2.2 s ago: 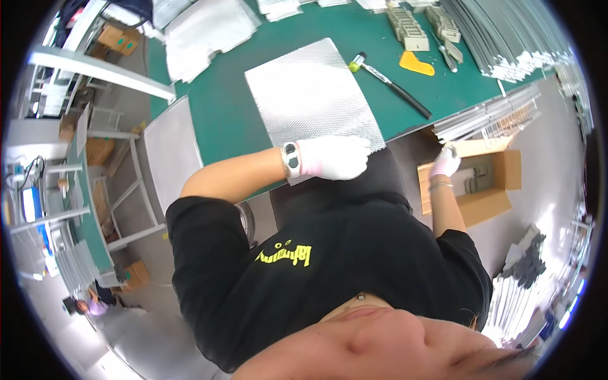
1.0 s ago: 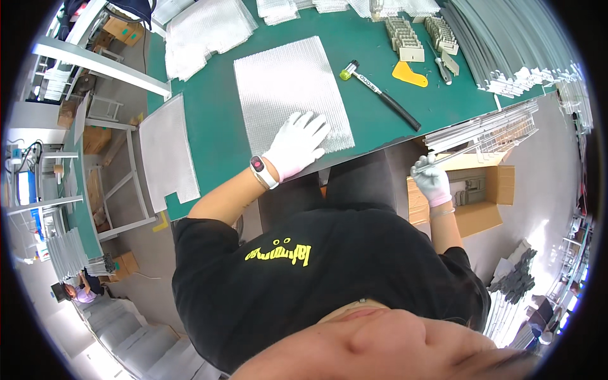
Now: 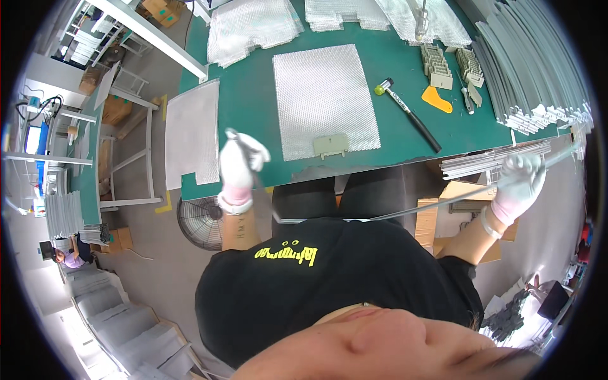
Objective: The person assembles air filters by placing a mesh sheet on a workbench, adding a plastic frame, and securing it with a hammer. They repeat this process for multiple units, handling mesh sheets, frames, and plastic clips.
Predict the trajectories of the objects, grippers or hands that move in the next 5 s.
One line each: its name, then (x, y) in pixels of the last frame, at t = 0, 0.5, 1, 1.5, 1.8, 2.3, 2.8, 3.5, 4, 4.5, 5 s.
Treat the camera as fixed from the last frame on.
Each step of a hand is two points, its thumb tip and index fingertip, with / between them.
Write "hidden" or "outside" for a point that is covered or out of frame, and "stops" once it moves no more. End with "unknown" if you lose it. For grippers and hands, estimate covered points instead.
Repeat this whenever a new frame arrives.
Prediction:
silver mesh filter sheet: (325, 100) (325, 100) (325, 100) (325, 100) (325, 100) (320, 103) (327, 83) (330, 84) stops
bendable metal frame strip: (432, 204) (387, 160) (384, 162) (381, 152) (386, 155) (388, 155) (390, 163) (393, 172) (389, 176) (387, 177) (385, 177)
gray-green plastic latch clip: (331, 144) (331, 144) (331, 144) (331, 144) (331, 144) (313, 155) (332, 131) (337, 138) stops
left hand: (230, 138)/(258, 147) (294, 114)/(277, 92) (299, 74)/(280, 70) (348, 168)/(360, 174) (351, 163)/(366, 173) (348, 148)/(359, 145) (383, 129)/(384, 120) (390, 129)/(391, 118) (388, 129)/(386, 116) (386, 130)/(384, 117) (377, 119)/(383, 115)
right hand: (538, 164)/(532, 160) (372, 102)/(377, 92) (371, 110)/(371, 96) (373, 152)/(374, 137) (378, 165)/(386, 137) (386, 160)/(392, 137) (389, 153)/(390, 135) (394, 168)/(392, 147) (387, 171)/(392, 150) (386, 174)/(389, 153) (384, 150)/(385, 130)

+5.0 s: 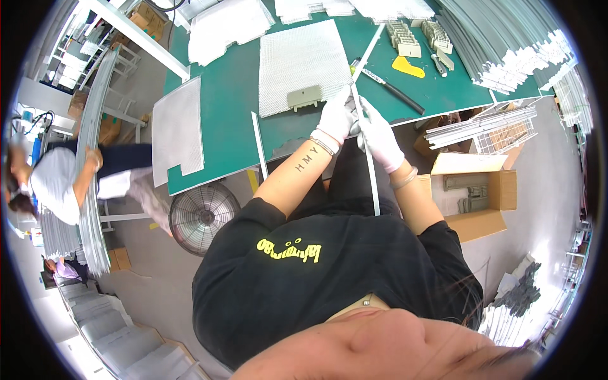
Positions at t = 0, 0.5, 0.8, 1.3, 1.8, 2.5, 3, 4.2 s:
silver mesh filter sheet: (304, 65) (306, 71) (296, 72) (277, 40) (164, 0) outside outside (246, 42)
bendable metal frame strip: (367, 147) (376, 149) (374, 152) (386, 152) (346, 92) (355, 74) (351, 74) (348, 72)
gray-green plastic latch clip: (304, 97) (306, 103) (295, 106) (277, 109) (193, 86) (234, 36) (248, 35) (236, 67)
left hand: (350, 93)/(356, 89) (281, 111)/(281, 103) (264, 99)/(273, 88) (248, 105)/(238, 83) (170, 118)/(174, 114) (224, 81)/(220, 70) (206, 62)/(203, 60) (229, 87)/(227, 80)
right hand: (361, 119)/(360, 101) (357, 91)/(361, 97) (355, 91)/(356, 95) (383, 88)/(373, 82) (325, 43)/(347, 54) (353, 36)/(353, 30) (349, 23)/(352, 15) (351, 48)/(351, 43)

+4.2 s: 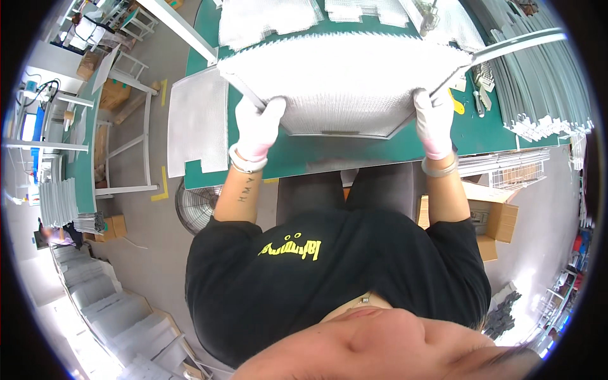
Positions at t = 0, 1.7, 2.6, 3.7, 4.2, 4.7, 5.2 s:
silver mesh filter sheet: (347, 87) (348, 207) (354, 185) (346, 205) (347, 202) (348, 104) (346, 95)
bendable metal frame strip: (412, 116) (417, 183) (420, 156) (418, 177) (417, 171) (417, 113) (419, 101)
gray-green plastic latch clip: (340, 133) (349, 141) (339, 130) (340, 139) (335, 139) (335, 134) (336, 127)
left hand: (279, 96)/(276, 86) (324, 174)/(340, 150) (285, 220)/(302, 213) (315, 137)/(318, 133) (317, 133)/(319, 129) (274, 104)/(268, 91) (265, 85)/(260, 83)
right hand: (418, 86)/(418, 79) (428, 253)/(437, 237) (443, 227)/(451, 203) (441, 251)/(436, 228) (446, 257)/(442, 221) (390, 124)/(428, 94) (429, 90)/(448, 68)

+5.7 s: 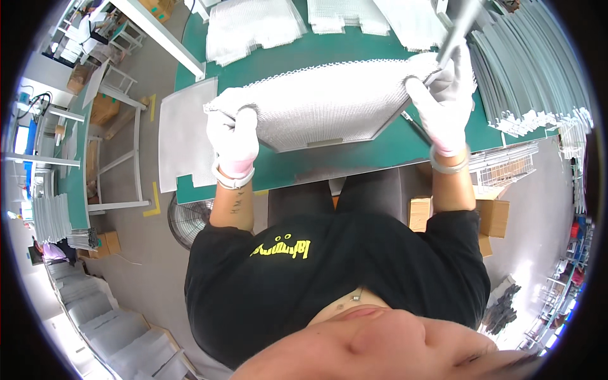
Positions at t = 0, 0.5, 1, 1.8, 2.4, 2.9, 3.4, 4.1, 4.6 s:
silver mesh filter sheet: (328, 104) (328, 116) (318, 121) (301, 115) (301, 113) (302, 113) (297, 117) (317, 112) (330, 93)
bendable metal frame strip: (401, 111) (402, 123) (393, 127) (377, 134) (379, 131) (379, 132) (372, 131) (388, 123) (353, 110)
gray-green plastic latch clip: (325, 142) (323, 150) (317, 153) (303, 153) (305, 152) (307, 151) (306, 150) (317, 146) hidden
left hand: (246, 110)/(251, 99) (252, 106)/(250, 94) (256, 104)/(244, 92) (243, 84)/(209, 66) (237, 87)/(219, 75) (236, 88)/(216, 70) (251, 92)/(240, 76) (240, 98)/(223, 80) (351, 77)/(383, 61)
right hand: (409, 81)/(445, 40) (420, 90)/(407, 72) (384, 99)/(342, 70) (337, 79)/(293, 63) (337, 77)/(289, 65) (339, 80)/(296, 67) (324, 79)/(299, 66) (371, 52)/(355, 16) (413, 129)/(413, 113)

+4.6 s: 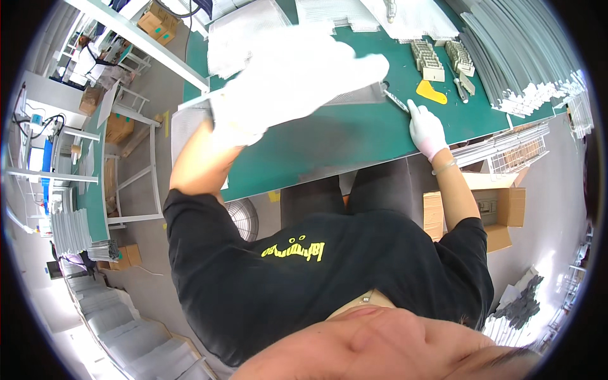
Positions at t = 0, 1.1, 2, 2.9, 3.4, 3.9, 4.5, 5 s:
silver mesh filter sheet: (309, 90) (281, 85) (278, 92) (292, 66) (302, 57) (296, 56) (301, 57) (306, 56)
bendable metal frame strip: (333, 103) (273, 61) (272, 72) (287, 50) (301, 30) (278, 26) (298, 35) (304, 30)
gray-green plastic latch clip: hidden (235, 93) (227, 100) (258, 58) (266, 45) (263, 46) (265, 46) (268, 45)
mallet with black handle and yellow tip: (406, 108) (380, 106) (481, 44) (405, 101) stops
power drill with gray screw feeder: (390, 8) (390, 8) (390, 8) (390, 8) (369, 3) outside (414, 25) (398, 3)
left hand: (326, 73)/(354, 51) (346, 66)/(345, 64) (374, 78)/(360, 55) (382, 90)/(376, 74) (400, 68)/(389, 69) (397, 73)/(392, 69) (390, 77)/(383, 58) (393, 71)/(386, 62)
right hand: (413, 119)/(411, 103) (383, 129)/(391, 102) (473, 94)/(464, 51) (434, 26)/outside unknown

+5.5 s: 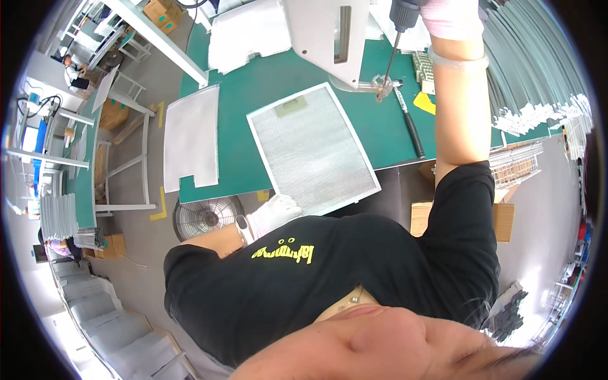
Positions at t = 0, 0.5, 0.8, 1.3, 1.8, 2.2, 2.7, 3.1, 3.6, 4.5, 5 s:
silver mesh filter sheet: (313, 152) (335, 165) (367, 185) (376, 199) (379, 199) (384, 203) (397, 212) (381, 191) (357, 166) hidden hidden
bendable metal frame strip: (357, 138) (380, 158) (397, 161) (394, 186) (395, 189) (400, 194) (410, 204) (412, 183) (387, 130) hidden hidden
gray-green plastic latch clip: (291, 106) (329, 128) hidden hidden hidden hidden hidden hidden (355, 139) hidden hidden
power drill with gray screw feeder: (356, 28) (361, 34) (373, 71) (379, 95) (350, 111) (370, 97) (347, 125) (401, 95) (487, 21) outside outside
notched silver mesh sheet: (191, 138) (191, 138) (191, 138) (191, 138) (191, 138) (191, 138) (191, 138) (191, 138) (191, 138) (191, 138) (171, 126)
left hand: (301, 219)/(304, 209) (316, 126)/(309, 121) (343, 165)/(343, 158) (352, 185)/(351, 169) (362, 190)/(365, 169) (366, 192)/(365, 167) (368, 197)/(369, 177) (369, 173)/(365, 160) (343, 134)/(337, 115) (219, 164)/(197, 160) (170, 159)/(157, 159)
right hand: outside outside outside (466, 11)/outside (442, 33)/(405, 12) (433, 63)/(406, 46) (371, 62)/(352, 59) (390, 51)/(373, 28) unknown

